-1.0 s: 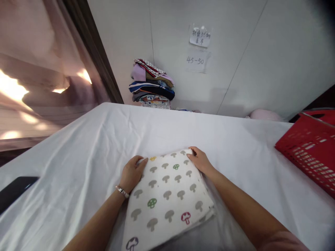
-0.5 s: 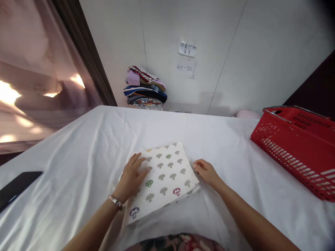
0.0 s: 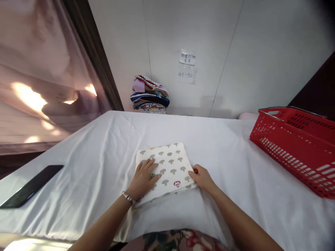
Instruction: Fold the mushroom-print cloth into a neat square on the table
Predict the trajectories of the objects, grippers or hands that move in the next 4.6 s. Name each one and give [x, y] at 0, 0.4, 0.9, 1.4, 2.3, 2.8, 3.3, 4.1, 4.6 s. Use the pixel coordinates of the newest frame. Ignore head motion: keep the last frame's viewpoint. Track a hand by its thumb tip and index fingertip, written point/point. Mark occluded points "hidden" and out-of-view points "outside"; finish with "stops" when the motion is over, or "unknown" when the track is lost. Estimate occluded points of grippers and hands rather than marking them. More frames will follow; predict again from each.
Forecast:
mushroom-print cloth: [165, 167] [163, 169] [164, 170] [165, 171] [169, 169] [169, 169] [169, 169] [158, 163] [156, 162]
left hand: [158, 176]/[158, 165] [159, 171]/[155, 158] [158, 160]/[154, 152] [157, 159]/[152, 150] unknown
right hand: [191, 171]/[192, 173] [171, 166]/[170, 150] [169, 160]/[174, 149] [165, 155]/[170, 146] unknown

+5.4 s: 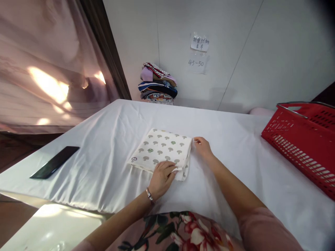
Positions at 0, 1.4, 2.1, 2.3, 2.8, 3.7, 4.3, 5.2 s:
left hand: [175, 172]/[180, 169] [173, 171]/[176, 171] [175, 184]/[179, 177] [163, 182]/[168, 172] [133, 169]/[136, 158] [144, 166]/[151, 159] [142, 168]/[150, 161] [154, 158]/[149, 148]
right hand: [196, 143]/[192, 140] [184, 172]/[179, 170] [171, 182]/[166, 168] [171, 187]/[167, 170] [180, 177]/[169, 174] [180, 170]/[170, 168] [181, 175]/[169, 173] [167, 155]/[165, 143]

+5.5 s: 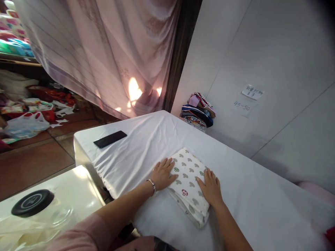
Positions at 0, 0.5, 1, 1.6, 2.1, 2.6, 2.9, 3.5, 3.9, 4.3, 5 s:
mushroom-print cloth: [189, 183] [190, 185] [188, 178] [194, 182] [199, 171] [199, 170] [201, 170] [200, 170] [200, 169] stops
left hand: [177, 176]/[175, 164] [186, 185]/[182, 168] [186, 186]/[182, 169] [174, 163]/[173, 155] [185, 149]/[182, 146] [185, 176]/[179, 180] [184, 170]/[181, 179] [181, 176]/[179, 180] [182, 181]/[179, 178] [181, 176]/[179, 172] [178, 176]/[177, 170]
right hand: [199, 179]/[205, 171] [183, 163]/[186, 154] [185, 159]/[185, 153] [205, 170]/[206, 176] [219, 178]/[219, 181] [217, 183]/[220, 177] [188, 187]/[188, 176] [189, 179]/[186, 176] [188, 181]/[183, 176] [186, 189]/[179, 179] [203, 182]/[202, 175]

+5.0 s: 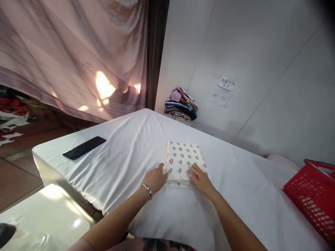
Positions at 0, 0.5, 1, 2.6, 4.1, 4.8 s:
mushroom-print cloth: [185, 161] [185, 162] [186, 164] [193, 180] [204, 181] [202, 180]
left hand: [167, 172]/[165, 167] [180, 170]/[177, 160] [179, 170]/[177, 160] [179, 173]/[178, 172] [192, 182]/[189, 182] [184, 181]/[182, 179]
right hand: [191, 173]/[190, 166] [193, 165]/[196, 159] [188, 150]/[192, 145] [211, 186]/[217, 181] [222, 179]/[226, 175] [221, 177]/[222, 169]

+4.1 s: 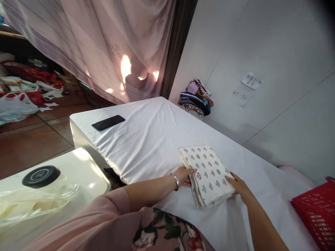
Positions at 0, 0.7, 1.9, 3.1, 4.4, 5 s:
left hand: [197, 170]/[194, 170] [189, 168]/[187, 167] [186, 162]/[187, 164] [186, 162]/[185, 163] [184, 162]/[184, 164] [181, 153]/[181, 151]
right hand: [226, 175]/[230, 173] [226, 173]/[228, 166] [205, 190]/[197, 173] [206, 191]/[198, 170] [201, 192]/[194, 175] [200, 193]/[192, 177]

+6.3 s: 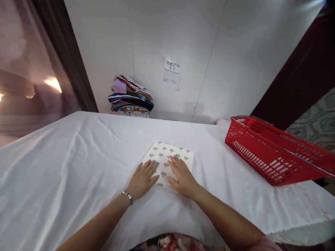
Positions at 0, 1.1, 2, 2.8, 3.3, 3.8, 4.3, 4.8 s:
mushroom-print cloth: [167, 162] [164, 165] [161, 164] [159, 166] stops
left hand: [157, 176]/[160, 165] [144, 152]/[144, 141] [143, 171]/[140, 173] [145, 186]/[141, 186] [147, 189]/[146, 191] [146, 184]/[145, 193] [146, 189]/[147, 196] [137, 187]/[138, 194]
right hand: [169, 177]/[168, 161] [182, 158]/[183, 152] [178, 162]/[181, 162] [151, 196]/[149, 189] [153, 191]/[152, 197] [150, 201]/[145, 202] [146, 187]/[140, 178] [144, 202]/[139, 187]

